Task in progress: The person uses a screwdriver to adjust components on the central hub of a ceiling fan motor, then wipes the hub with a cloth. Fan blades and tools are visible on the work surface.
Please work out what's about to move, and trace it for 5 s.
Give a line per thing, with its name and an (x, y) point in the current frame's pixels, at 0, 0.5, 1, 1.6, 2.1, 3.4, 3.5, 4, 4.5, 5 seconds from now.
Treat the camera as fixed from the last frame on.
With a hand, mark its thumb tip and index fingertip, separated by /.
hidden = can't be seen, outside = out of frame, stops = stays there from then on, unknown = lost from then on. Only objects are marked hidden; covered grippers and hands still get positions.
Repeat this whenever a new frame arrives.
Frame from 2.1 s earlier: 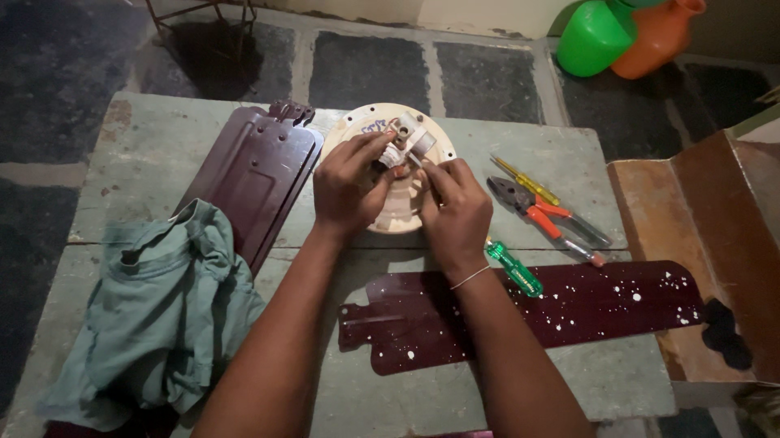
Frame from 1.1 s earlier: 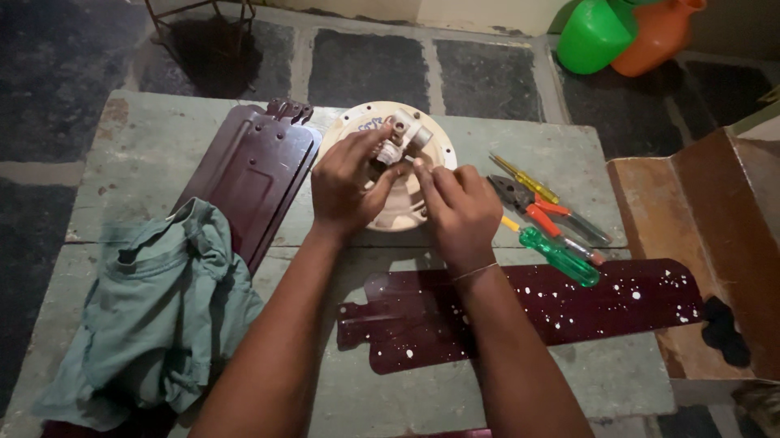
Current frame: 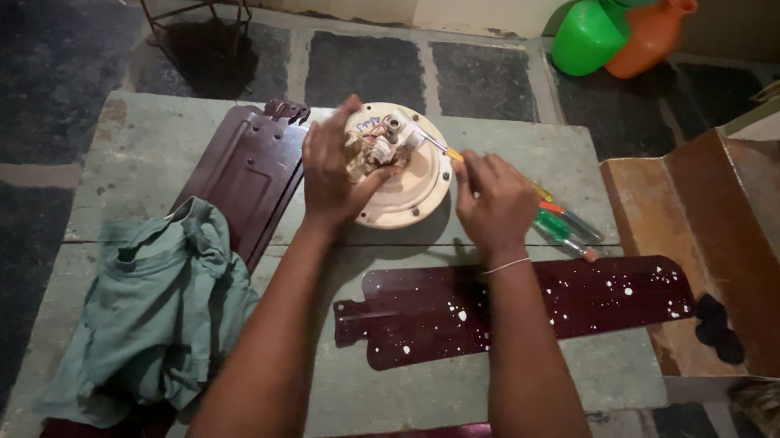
green-handled screwdriver with yellow shaft: (544, 220) (549, 207) (547, 213) (544, 218) (543, 224) (545, 216) (551, 213) (549, 221) (542, 238) (537, 239)
left hand: (397, 168)/(363, 114) (396, 167)/(380, 125) (396, 164)/(381, 126) (389, 161)/(380, 123) (389, 162)/(381, 124) (392, 166)/(381, 124) (391, 166)/(382, 125) (385, 162)/(384, 129) stops
right hand: (455, 162)/(462, 155) (451, 175)/(461, 172) (450, 173)/(458, 173) (451, 174)/(457, 177) (449, 173)/(454, 178) (452, 176)/(456, 164) (460, 177)/(457, 161) (462, 174)/(463, 157) (447, 183)/(451, 183) (445, 185)/(449, 184)

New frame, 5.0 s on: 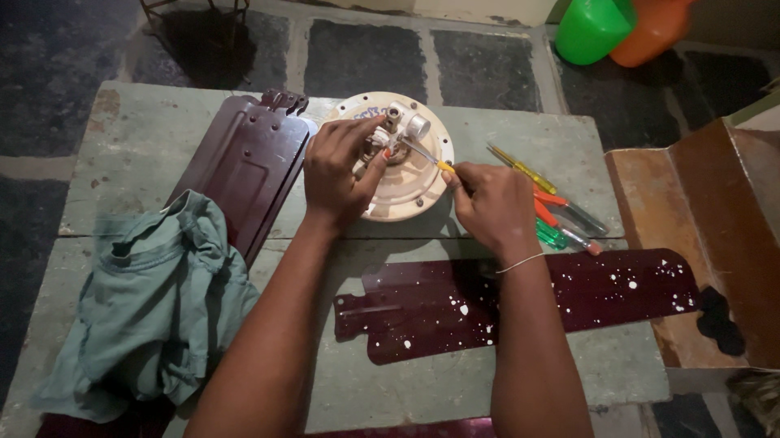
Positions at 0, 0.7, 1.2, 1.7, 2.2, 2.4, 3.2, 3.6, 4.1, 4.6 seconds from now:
green-handled screwdriver with yellow shaft: (542, 230) (554, 199) (551, 199) (555, 193) (558, 198) (555, 196) (547, 204) (546, 202) (543, 202) (538, 214)
right hand: (446, 174)/(451, 174) (467, 165)/(455, 146) (460, 169)/(455, 150) (447, 161)/(452, 152) (451, 161)/(458, 152) (448, 162)/(456, 153) (443, 165)/(453, 154) (447, 164)/(449, 150) (456, 165)/(451, 161) (443, 160)/(448, 145)

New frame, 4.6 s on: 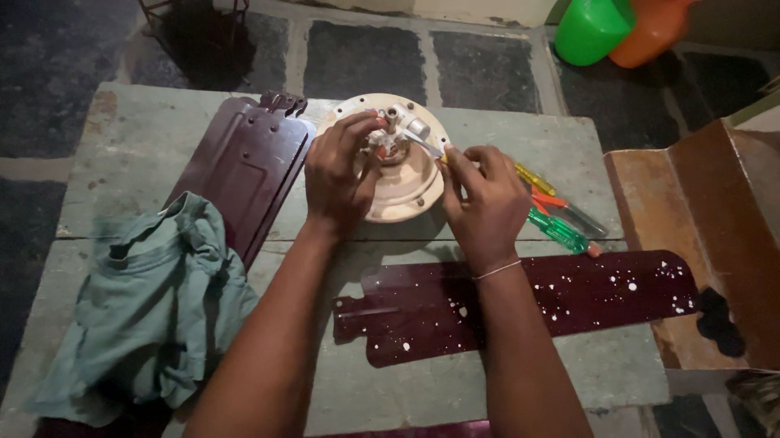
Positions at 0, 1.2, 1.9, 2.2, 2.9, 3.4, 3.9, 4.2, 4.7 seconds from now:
green-handled screwdriver with yellow shaft: (537, 218) (518, 240) (519, 237) (525, 227) (516, 239) (512, 243) stops
left hand: (375, 158)/(379, 124) (378, 156)/(381, 134) stops
right hand: (443, 164)/(448, 149) (429, 167)/(440, 183) (429, 170)/(443, 180) (439, 183)/(438, 156) (432, 165)/(438, 164) (428, 171)/(436, 181) (424, 168)/(430, 167) stops

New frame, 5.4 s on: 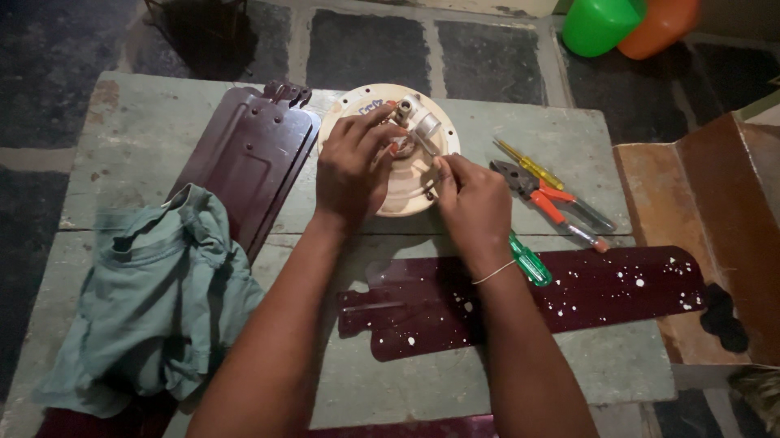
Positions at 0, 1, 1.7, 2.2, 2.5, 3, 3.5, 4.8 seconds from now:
green-handled screwdriver with yellow shaft: (517, 247) (519, 248) (534, 224) (535, 215) (518, 248) (501, 221) (497, 204) (503, 199)
right hand: (437, 161)/(439, 160) (436, 166)/(439, 162) (443, 182)/(437, 149) (448, 185)/(438, 152) (448, 159)/(451, 144) (414, 166)/(419, 143) (415, 160)/(416, 140) (421, 166)/(419, 138)

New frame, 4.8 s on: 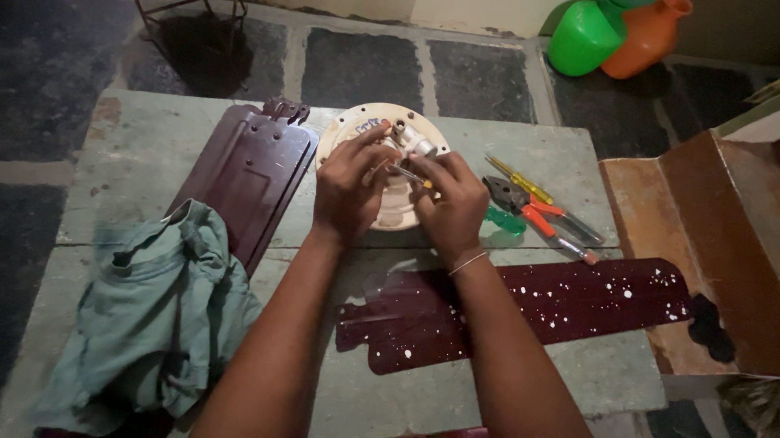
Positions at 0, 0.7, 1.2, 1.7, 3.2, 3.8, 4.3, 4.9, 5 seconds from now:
green-handled screwdriver with yellow shaft: (494, 214) (482, 217) (591, 241) (579, 239) (581, 201) (586, 203) (612, 223) (643, 169) (601, 182)
left hand: (389, 167)/(391, 154) (386, 169)/(395, 150) (389, 159)/(389, 153) (386, 166)/(390, 158) (354, 153)/(361, 142) (350, 151)/(357, 142) (337, 145)/(330, 135) (332, 139)/(322, 121) (330, 138)/(325, 120)
right hand: (416, 182)/(414, 155) (404, 178)/(409, 165) (519, 170)/(529, 168) (501, 185)/(516, 182) (532, 175)/(520, 159) (493, 204)/(509, 179) (561, 201)/(549, 191) (650, 154)/(652, 131) (646, 162)/(678, 119)

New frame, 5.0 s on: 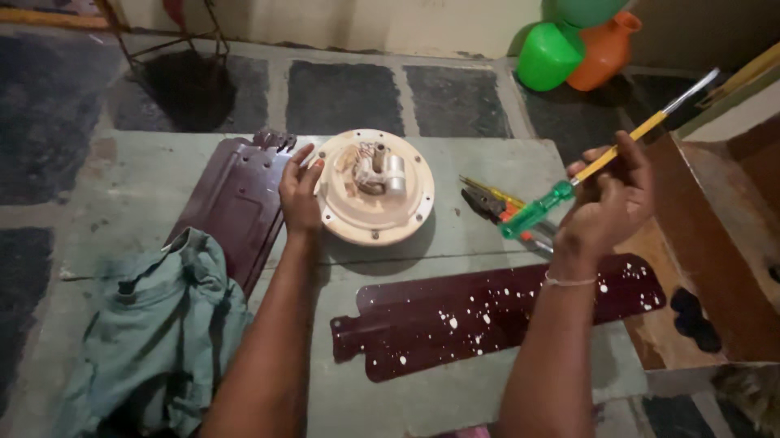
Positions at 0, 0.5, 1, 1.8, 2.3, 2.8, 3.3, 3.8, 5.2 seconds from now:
green-handled screwdriver with yellow shaft: (564, 190) (559, 195) (546, 172) (503, 182) (493, 188) (494, 185) (490, 185) (480, 184) (481, 172)
left hand: (316, 166)/(312, 149) (324, 169)/(323, 152) stops
right hand: (601, 169)/(622, 130) (532, 178)/(524, 176) (497, 174)/(501, 165) (459, 189)/(464, 175) (443, 202)/(457, 161) (447, 200)/(496, 143) (449, 197)/(505, 136) (444, 201)/(471, 152) (445, 194)/(487, 139)

